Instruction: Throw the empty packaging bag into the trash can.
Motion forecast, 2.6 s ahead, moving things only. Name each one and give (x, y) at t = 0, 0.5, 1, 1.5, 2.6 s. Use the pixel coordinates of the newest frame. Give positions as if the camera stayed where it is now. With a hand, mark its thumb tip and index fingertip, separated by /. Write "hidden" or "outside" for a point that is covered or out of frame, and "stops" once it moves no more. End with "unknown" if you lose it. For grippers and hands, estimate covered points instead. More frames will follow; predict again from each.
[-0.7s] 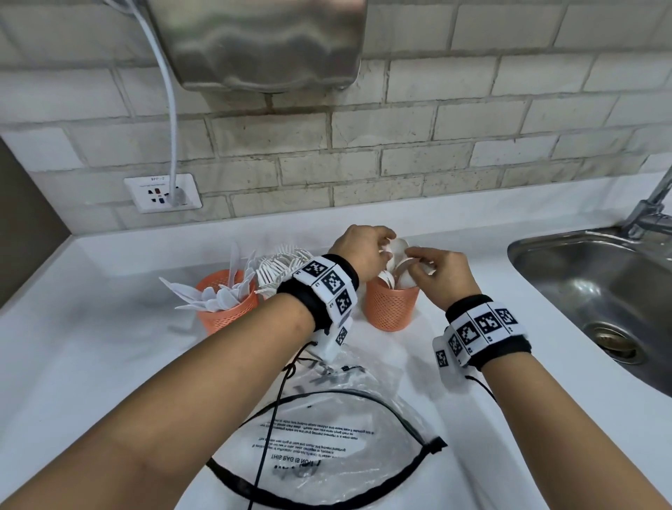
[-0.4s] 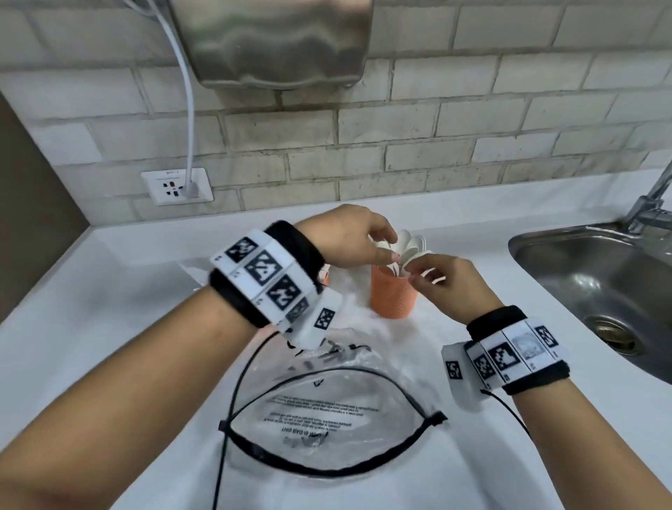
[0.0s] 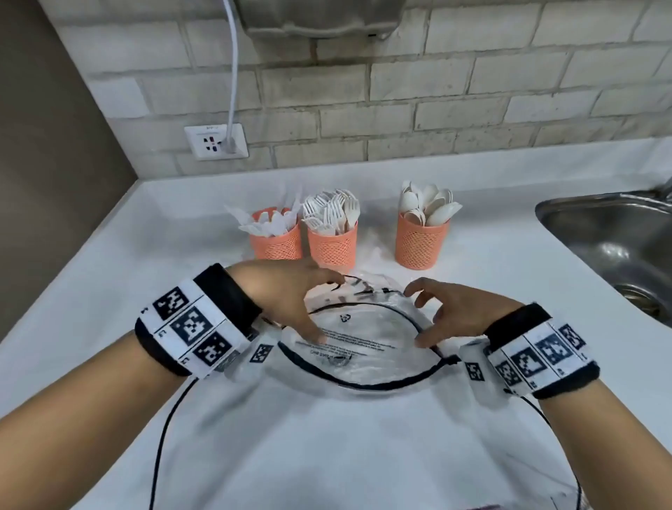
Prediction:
clear plastic bag with black zipper: (365, 334) (342, 308) (348, 271) (350, 269) (380, 276)
left hand: (322, 343)/(346, 277) (360, 360)/(395, 283) (307, 250)/(315, 246) (308, 249)/(321, 248) (340, 297)/(320, 283)
right hand: (411, 344)/(403, 303) (396, 284)/(391, 283) (417, 289)/(419, 288) (351, 293)/(391, 244) (409, 246)/(426, 232)

